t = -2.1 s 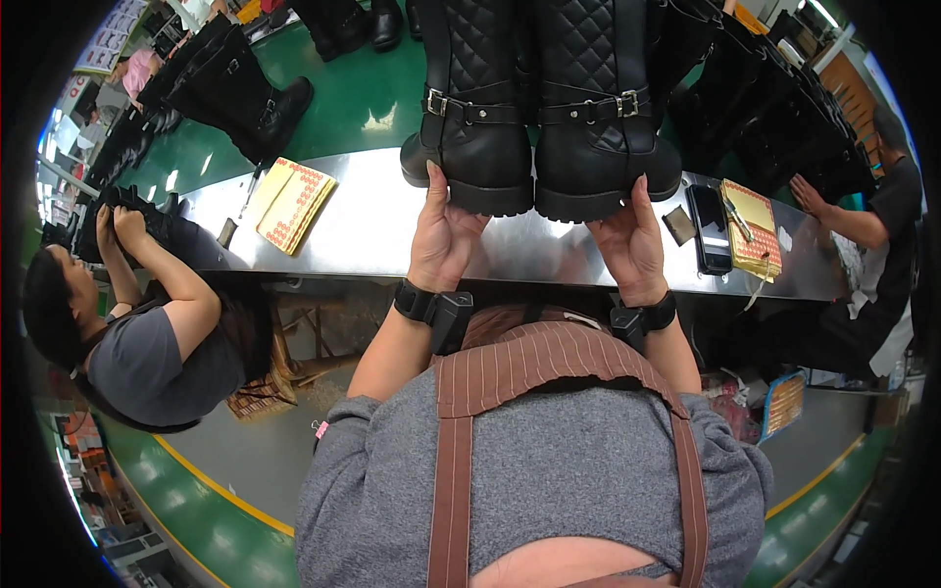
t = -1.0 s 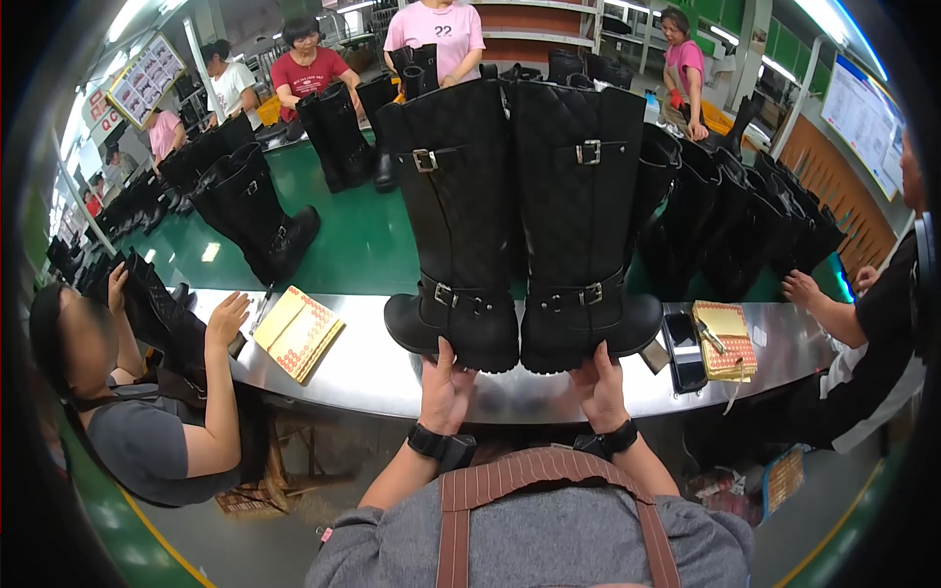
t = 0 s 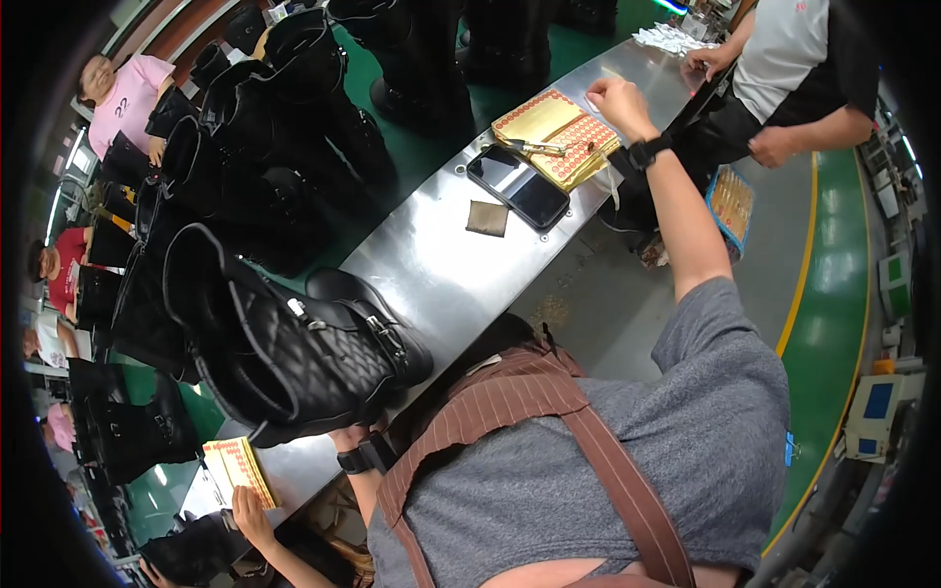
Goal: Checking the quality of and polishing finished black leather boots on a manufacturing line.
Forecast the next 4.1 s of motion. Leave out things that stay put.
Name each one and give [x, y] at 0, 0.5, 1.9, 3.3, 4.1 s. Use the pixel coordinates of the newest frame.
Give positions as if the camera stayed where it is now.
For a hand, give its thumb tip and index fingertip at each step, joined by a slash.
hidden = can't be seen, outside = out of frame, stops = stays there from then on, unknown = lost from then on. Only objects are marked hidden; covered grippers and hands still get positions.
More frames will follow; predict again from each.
black quilted leather boot: [162, 316] [190, 336] [329, 253] [214, 340] [174, 199]
black quilted leather boot: [291, 345] [291, 345] [291, 345] [171, 524] [149, 212]
small red round sticker: hidden hidden [164, 246] hidden [80, 276]
left hand: [265, 441]/[275, 422] [277, 448]/[283, 436] [295, 373]/[321, 332] [263, 479]/[258, 441] [247, 397]/[256, 383]
right hand: [584, 99]/[589, 96] [574, 105]/[585, 104] [151, 337]/[118, 331] unknown

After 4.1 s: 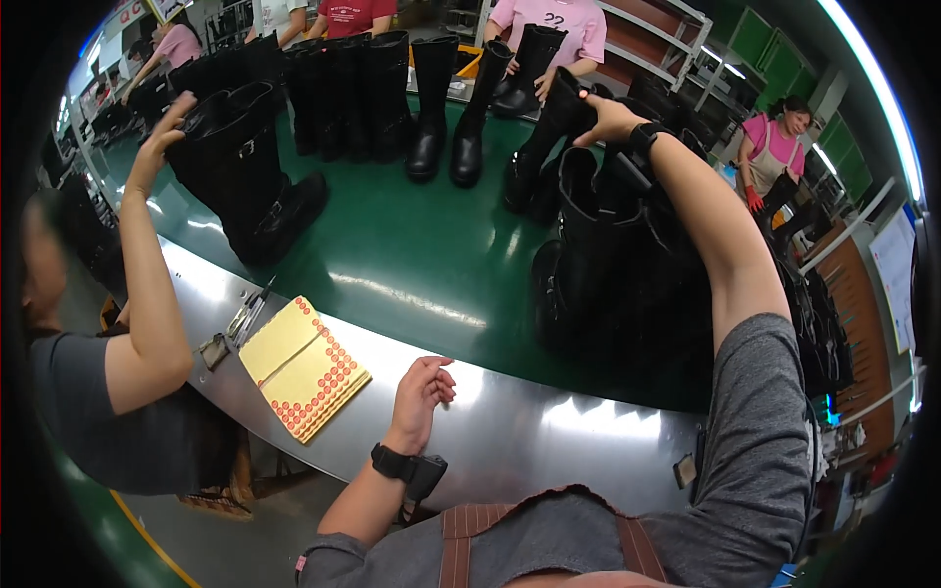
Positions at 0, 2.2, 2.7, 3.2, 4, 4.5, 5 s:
black quilted leather boot: [540, 143] [759, 347] [759, 347] [759, 347] hidden hidden hidden
black quilted leather boot: [570, 144] [637, 142] [637, 142] [637, 142] hidden hidden hidden
black quilted leather boot: hidden [861, 263] [744, 559] [576, 383] [483, 372] [478, 389] [528, 468]
black quilted leather boot: hidden [874, 343] [771, 515] [719, 488] [713, 431] [706, 443] [704, 487]
small red round sticker: [584, 94] [642, 111] hidden hidden hidden hidden hidden
left hand: [428, 362]/[445, 363] [437, 350]/[441, 348] [552, 528]/[542, 468] [563, 483]/[553, 452] [521, 495]/[495, 447] [526, 498]/[514, 463] [566, 503]/[576, 468]

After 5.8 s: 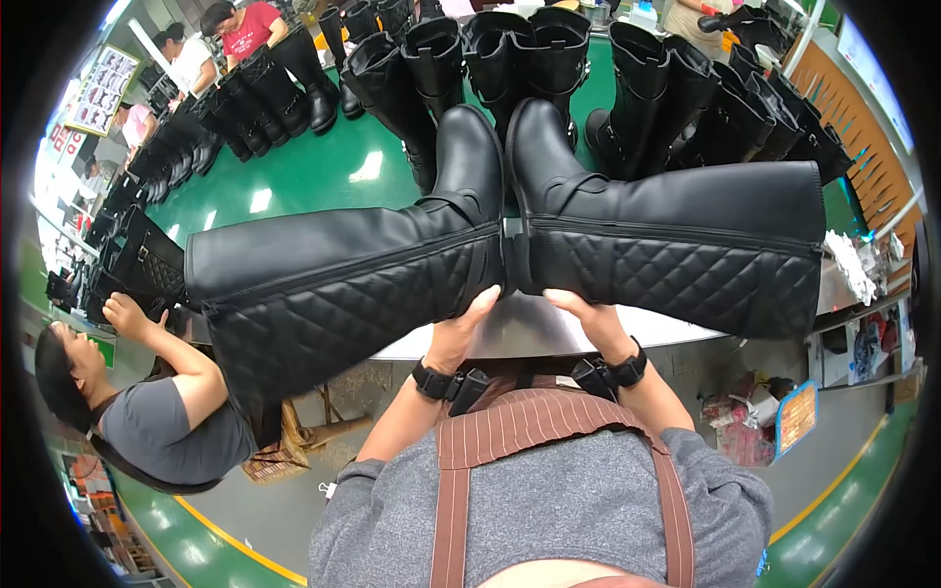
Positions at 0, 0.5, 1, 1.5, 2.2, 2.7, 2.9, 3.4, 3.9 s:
black quilted leather boot: [360, 276] [388, 323] [558, 229] [432, 171] [441, 172] [434, 155] [434, 157] [450, 178] [454, 206]
black quilted leather boot: [662, 243] [524, 322] [679, 220] [549, 159] [557, 156] [560, 135] [564, 137] [560, 170] [599, 207]
left hand: [489, 292]/[490, 272] [429, 296]/[438, 267] [440, 263]/[482, 255] [407, 276]/[445, 251] [406, 277]/[438, 255] [415, 287]/[432, 259] [418, 291]/[433, 262] [443, 286]/[420, 252] [452, 297]/[459, 267]
right hand: [551, 298]/[549, 279] [564, 228]/[534, 224] [574, 253]/[538, 253] [610, 254]/[577, 241] [609, 252]/[581, 242] [604, 266]/[574, 250] [607, 270]/[579, 252] [571, 281]/[592, 239] [547, 300]/[542, 274]

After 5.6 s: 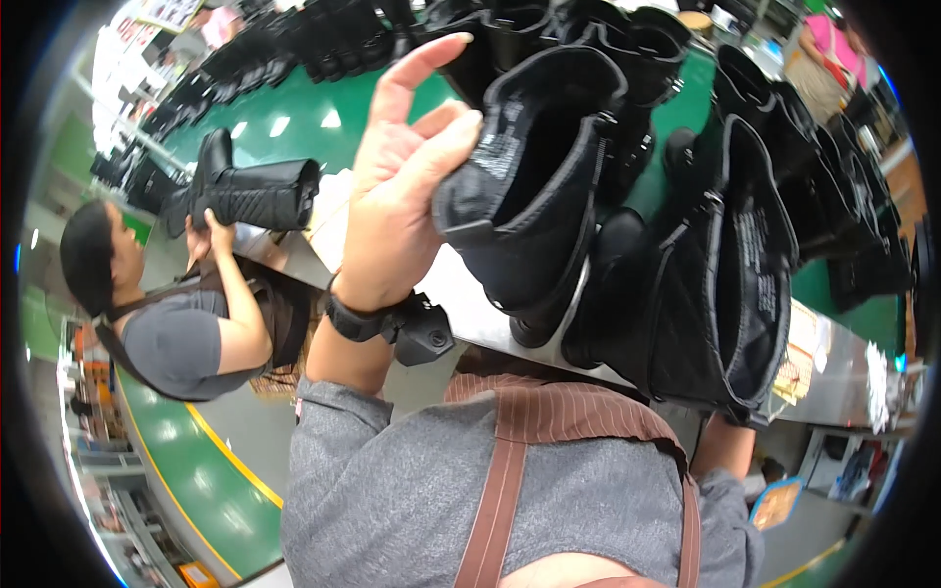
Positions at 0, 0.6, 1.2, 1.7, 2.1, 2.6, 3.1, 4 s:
black quilted leather boot: [532, 198] [534, 196] [522, 197] [613, 207] [631, 251] outside outside hidden
black quilted leather boot: [691, 294] [708, 281] [692, 283] [661, 269] [644, 307] outside outside hidden
left hand: [472, 125]/[457, 46] [471, 125]/[464, 51] [520, 400]/[503, 236] [582, 307]/[576, 274] [609, 326]/[603, 226] [433, 183]/[438, 168] [454, 201]/[458, 202] [476, 202]/[479, 197]
right hand: [731, 273]/[717, 265] [783, 215]/[751, 216] [635, 359]/[641, 296] [710, 366]/[853, 185] [690, 312]/[707, 245] unknown

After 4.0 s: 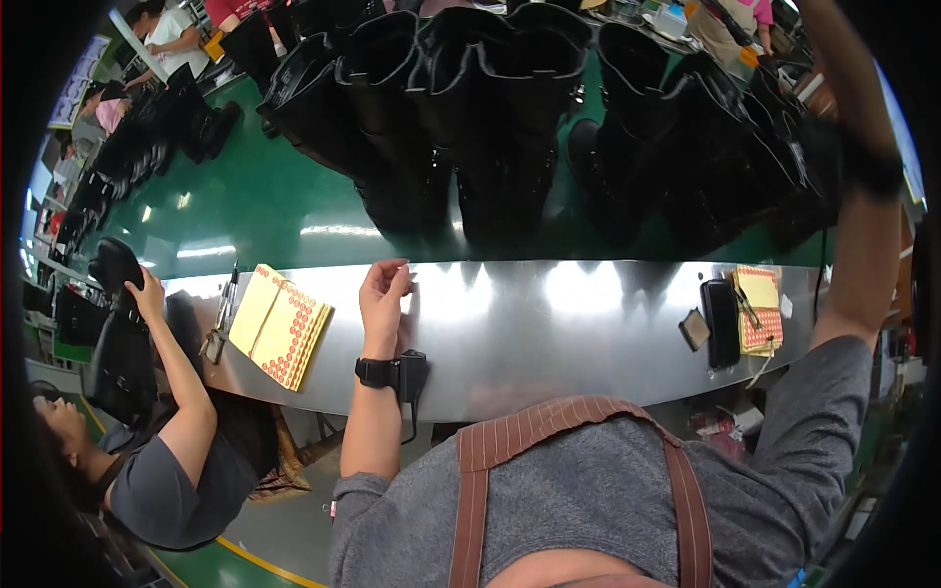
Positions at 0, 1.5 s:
left hand: [407, 268]/[409, 261] [518, 346]/[489, 322]
right hand: [772, 5]/outside [659, 330]/[665, 315]

